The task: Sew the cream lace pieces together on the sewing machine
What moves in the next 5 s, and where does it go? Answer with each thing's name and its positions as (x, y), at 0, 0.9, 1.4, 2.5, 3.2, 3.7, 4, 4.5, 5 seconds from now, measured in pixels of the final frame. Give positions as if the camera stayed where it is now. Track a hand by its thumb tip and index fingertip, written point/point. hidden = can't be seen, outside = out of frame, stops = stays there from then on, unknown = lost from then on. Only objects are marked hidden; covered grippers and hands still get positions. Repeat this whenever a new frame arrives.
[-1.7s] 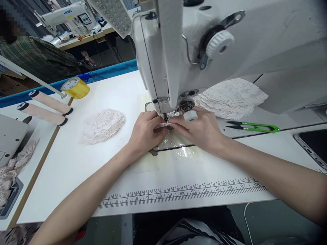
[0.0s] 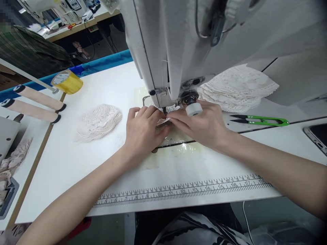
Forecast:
cream lace piece: (166, 118) (163, 119) (164, 121) (162, 118) (158, 114) (159, 114) (158, 113) (154, 110) (153, 109)
left hand: (167, 122)/(164, 119) (163, 121)/(163, 121) (163, 124)/(161, 126) (169, 144)/(170, 128) (168, 138)/(168, 121) (168, 144)/(169, 128) (168, 142)/(168, 126) (167, 138)/(167, 122) (167, 136)/(167, 121)
right hand: (171, 113)/(174, 118) (171, 111)/(171, 116) (170, 115)/(172, 119) (180, 127)/(174, 132) (181, 121)/(174, 124) (183, 125)/(171, 126) (184, 123)/(171, 124) (183, 122)/(171, 120) (183, 121)/(174, 122)

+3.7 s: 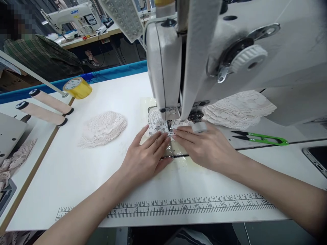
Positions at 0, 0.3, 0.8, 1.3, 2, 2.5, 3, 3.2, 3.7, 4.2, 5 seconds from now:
cream lace piece: (165, 125) (163, 124) (160, 121) (158, 120) (167, 139) (177, 148) (177, 148) (178, 148) (177, 145) (173, 138) (175, 139)
left hand: (171, 156)/(173, 140) (172, 154)/(173, 138) (171, 150)/(171, 134) (171, 148)/(171, 133) (161, 139)/(159, 134) (169, 148)/(172, 136) (172, 153)/(173, 137) (172, 152)/(174, 137) (172, 151)/(173, 135) (168, 148)/(170, 147) (167, 151)/(173, 141)
right hand: (187, 138)/(175, 138) (188, 137)/(175, 136) (187, 135)/(175, 132) (187, 134)/(178, 133) (191, 131)/(182, 137) (193, 136)/(178, 136) (192, 134)/(178, 133) (192, 134)/(179, 133) (191, 134)/(178, 135) (176, 152)/(177, 140) (187, 142)/(178, 148)

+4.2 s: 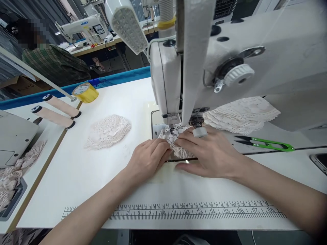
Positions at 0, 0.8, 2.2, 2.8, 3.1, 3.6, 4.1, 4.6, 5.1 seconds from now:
cream lace piece: (175, 142) (176, 143) (171, 137) (168, 131) (166, 127) (166, 126) (161, 119) (159, 118) (166, 147)
left hand: (170, 152)/(171, 150) (169, 154)/(175, 145) (168, 146)/(170, 132) (172, 155)/(174, 143) (172, 151)/(173, 137) (172, 152)/(173, 138) (172, 147)/(171, 132) (169, 143)/(166, 126) (166, 156)/(175, 148)
right hand: (177, 156)/(178, 143) (188, 146)/(179, 151) (182, 143)/(176, 143) (182, 142)/(175, 142) (184, 138)/(177, 139) (188, 139)/(178, 141) (189, 136)/(177, 135) (193, 134)/(180, 135) (189, 137)/(178, 140)

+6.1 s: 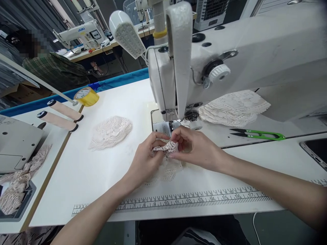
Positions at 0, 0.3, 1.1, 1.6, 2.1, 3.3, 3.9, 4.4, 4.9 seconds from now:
cream lace piece: (166, 158) (165, 157) (163, 156) (163, 154) (163, 155) (162, 155) (166, 160) (169, 160) (172, 144)
left hand: (158, 152)/(168, 140) (158, 151)/(166, 138) (165, 150)/(166, 146) (163, 148)/(162, 146) (166, 147)/(167, 144) (169, 148)/(166, 149) (163, 154)/(172, 150) (172, 151)/(169, 152) (168, 151)/(178, 144)
right hand: (170, 154)/(174, 144) (173, 154)/(171, 137) (172, 147)/(172, 148) (175, 146)/(174, 148) (175, 146)/(172, 143) (175, 149)/(172, 149) (183, 159)/(179, 162) (177, 143)/(177, 147) (177, 133)/(179, 138)

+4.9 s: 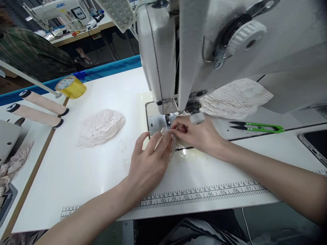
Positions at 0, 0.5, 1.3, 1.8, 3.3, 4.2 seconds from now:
cream lace piece: (169, 140) (170, 136) (171, 134) (170, 133) (166, 130) (167, 127)
left hand: (165, 147)/(175, 139) (171, 142)/(176, 132) (172, 140)/(175, 128) (172, 138)/(174, 126) (165, 133)/(167, 136) (166, 139)/(173, 133)
right hand: (173, 127)/(176, 132) (183, 132)/(177, 133) (184, 130)/(176, 129) (183, 129)/(177, 127) (177, 127)/(175, 129) (179, 128)/(175, 132)

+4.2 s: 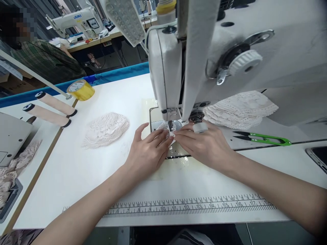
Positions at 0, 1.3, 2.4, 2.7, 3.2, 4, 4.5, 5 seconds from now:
cream lace piece: (170, 133) (159, 129) (171, 146) (172, 145) (175, 139) (176, 133) (177, 131) (175, 129)
left hand: (168, 145)/(175, 139) (169, 144)/(173, 138) (163, 142)/(162, 138) (158, 139)/(169, 135) (164, 144)/(175, 140) (166, 147)/(175, 140) (168, 148)/(178, 143) (167, 145)/(177, 139)
right hand: (182, 135)/(177, 138) (179, 136)/(176, 135) (178, 143)/(178, 146) (185, 144)/(176, 142) (180, 136)/(180, 131) (185, 137)/(176, 136) (186, 138)/(178, 139) (187, 135)/(177, 135)

